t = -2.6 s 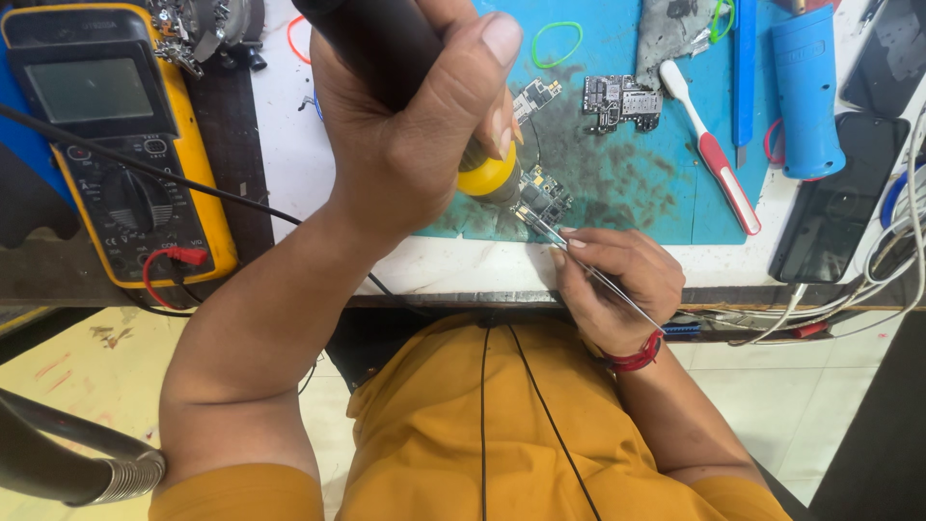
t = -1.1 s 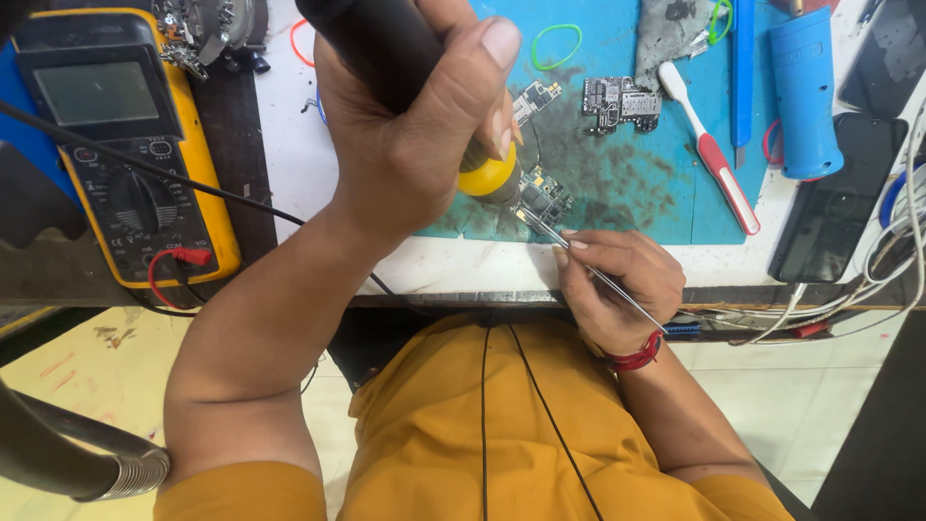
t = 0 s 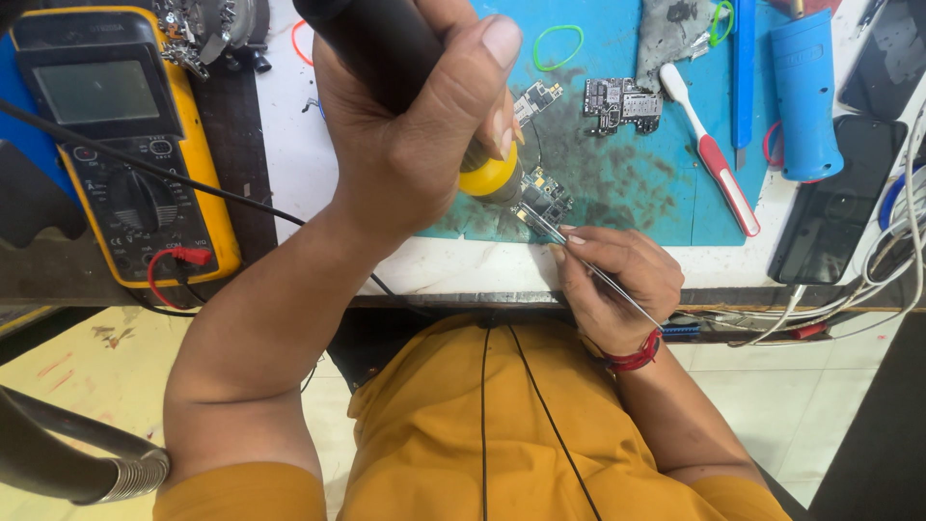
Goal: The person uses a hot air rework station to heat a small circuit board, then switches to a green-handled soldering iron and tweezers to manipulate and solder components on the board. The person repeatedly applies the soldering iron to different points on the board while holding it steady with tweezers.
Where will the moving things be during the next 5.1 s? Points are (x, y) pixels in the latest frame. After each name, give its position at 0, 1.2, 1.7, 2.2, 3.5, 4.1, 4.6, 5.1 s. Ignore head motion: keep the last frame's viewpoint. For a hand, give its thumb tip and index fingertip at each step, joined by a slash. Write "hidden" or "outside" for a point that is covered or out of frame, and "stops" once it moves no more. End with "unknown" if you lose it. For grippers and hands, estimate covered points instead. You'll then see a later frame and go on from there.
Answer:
black and yellow hot air gun: (420, 97) (226, 379) outside outside (27, 219) stops
metal tweezers: (590, 266) (657, 228) (664, 240) (662, 255) (409, 209) (449, 212) (450, 214) (396, 194)
left hand: (497, 39)/(478, 91) outside/(125, 451) outside outside/(49, 271) (462, 219)/(441, 195) (489, 214)/(472, 193) (490, 213)/(471, 195) (437, 201)/(419, 180)
right hand: (563, 246)/(576, 242) (627, 207)/(643, 200) (633, 218)/(656, 208) (629, 233)/(656, 221) (711, 243)/(744, 234) outside outside outside

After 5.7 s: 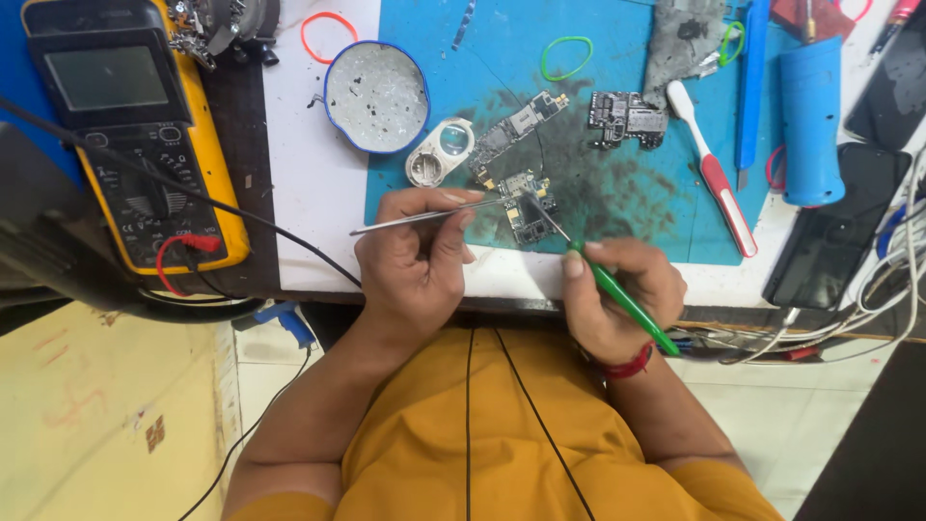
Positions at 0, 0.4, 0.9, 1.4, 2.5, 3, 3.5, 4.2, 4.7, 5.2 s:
metal tweezers: (422, 216) (429, 219) (430, 221) (431, 221) (441, 229) (452, 245) (451, 244) (455, 248) (455, 248) (444, 244)
green-handled soldering iron: (598, 274) (588, 273) (589, 275) (587, 273) (594, 277) (595, 274) (594, 273) (593, 275) (591, 275) (639, 264)
left hand: (468, 214)/(450, 198) (470, 213)/(454, 201) (473, 214)/(457, 201) (474, 214)/(456, 201) (478, 223)/(457, 209) (487, 230)/(468, 221) (486, 230)/(466, 219) (489, 233)/(470, 224) (489, 232)/(470, 223) (484, 232)/(460, 221)
right hand: (576, 254)/(600, 247) (567, 256)/(587, 252) (568, 255)/(587, 254) (565, 254)/(583, 253) (573, 256)/(592, 253) (572, 255)/(593, 250) (572, 254)/(592, 250) (568, 253)/(587, 251) (566, 253)/(586, 251) (613, 265)/(634, 237)

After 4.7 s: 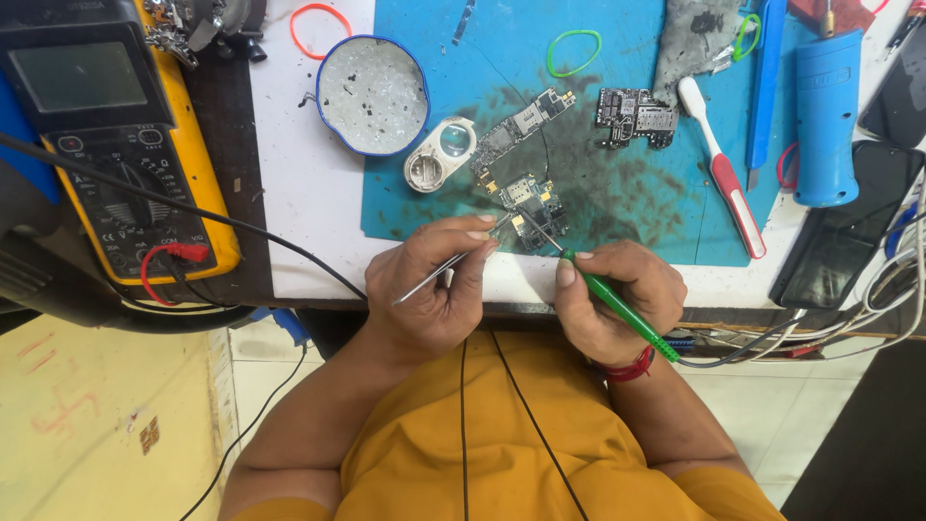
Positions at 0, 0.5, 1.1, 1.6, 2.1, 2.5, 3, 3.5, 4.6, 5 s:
metal tweezers: (454, 259) (443, 255) (438, 229) (442, 233) (443, 232) (424, 232) (433, 235) (439, 238) stops
green-handled soldering iron: (595, 284) (645, 274) (681, 265) (681, 271) (695, 289) (596, 256) (734, 273) (729, 275) (587, 267) (572, 261)
left hand: (490, 242)/(471, 234) (484, 241)/(460, 232) (475, 226)/(453, 208) (477, 225)/(457, 207) (476, 225)/(456, 206) (467, 228)/(440, 206) (474, 229)/(450, 210) (480, 227)/(459, 214) stops
right hand: (568, 260)/(590, 259) (618, 273)/(641, 247) (622, 255)/(690, 240) (624, 260)/(690, 249) (628, 256)/(695, 238) (527, 257)/(575, 226) (674, 269)/(737, 260) (677, 273)/(738, 268) (580, 257)/(568, 248) (562, 254)/(551, 241)

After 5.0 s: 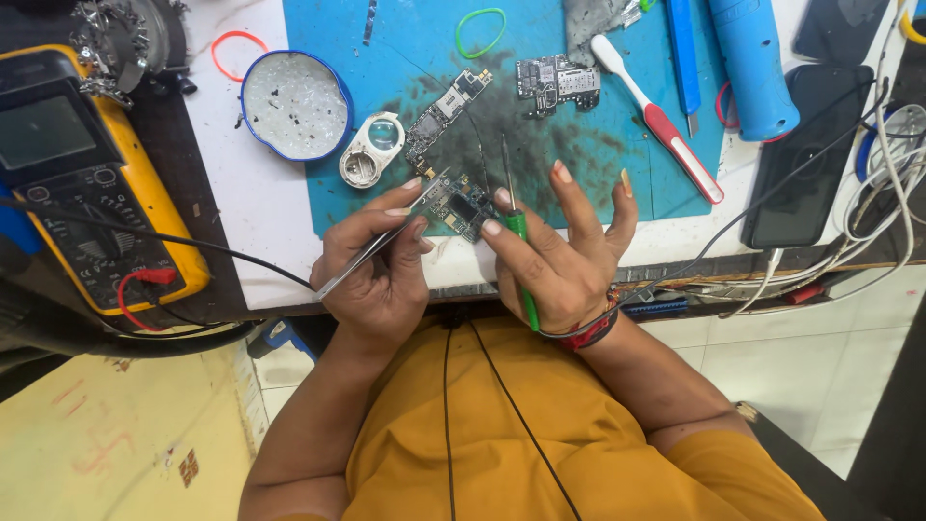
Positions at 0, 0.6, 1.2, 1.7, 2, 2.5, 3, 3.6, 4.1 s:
metal tweezers: (379, 240) (381, 232) (361, 231) (362, 230) (358, 230) (375, 228) (376, 228) stops
green-handled soldering iron: (519, 239) (592, 240) (584, 215) (561, 228) (535, 239) (610, 202) (654, 179) (660, 173) (718, 156)
small squarish circuit board: (460, 205) (460, 204) (512, 183) (497, 189) (474, 197) stops
left hand: (419, 223)/(391, 214) (414, 219)/(387, 212) (397, 223)/(362, 211) (398, 219)/(360, 209) (395, 221)/(357, 211) (411, 221)/(378, 208) (414, 218)/(383, 208) stops
right hand: (512, 234)/(492, 222) (534, 231)/(568, 202) (542, 188)/(559, 176) (522, 209)/(536, 207) (483, 243)/(505, 214) (598, 185)/(579, 161) (678, 180)/(646, 145) (669, 173)/(668, 148) (714, 162)/(719, 153)

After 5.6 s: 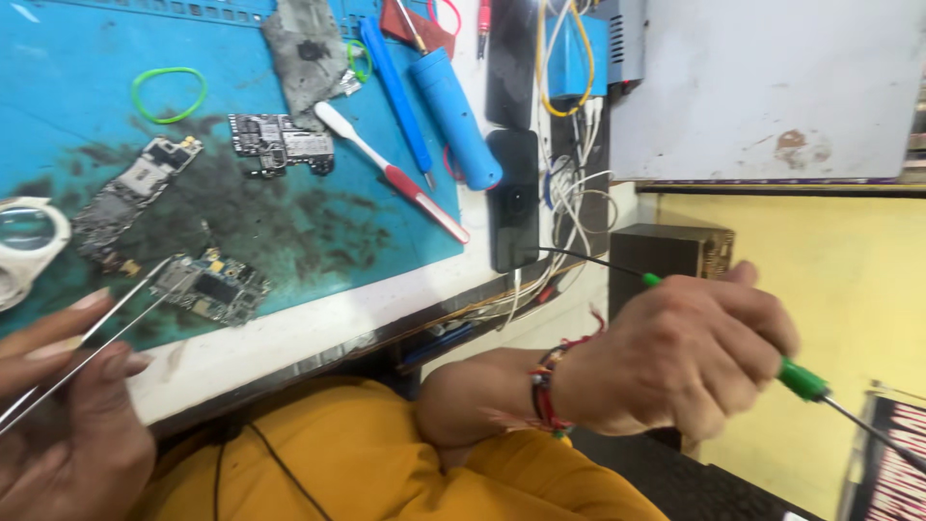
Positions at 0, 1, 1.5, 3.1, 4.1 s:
metal tweezers: (84, 347) (68, 370) (18, 362) (43, 360) (40, 356)
green-handled soldering iron: (789, 373) (464, 228) (512, 204) (456, 138) (392, 168)
left hand: (116, 363)/(83, 364) (122, 346)/(57, 338) (95, 333)/(31, 321) (122, 325)/(66, 322) (112, 327)/(61, 322)
right hand: (750, 260)/(778, 371) (428, 241)/(442, 204) (465, 207)/(494, 196) (413, 103)/(420, 106) (355, 173)/(364, 165)

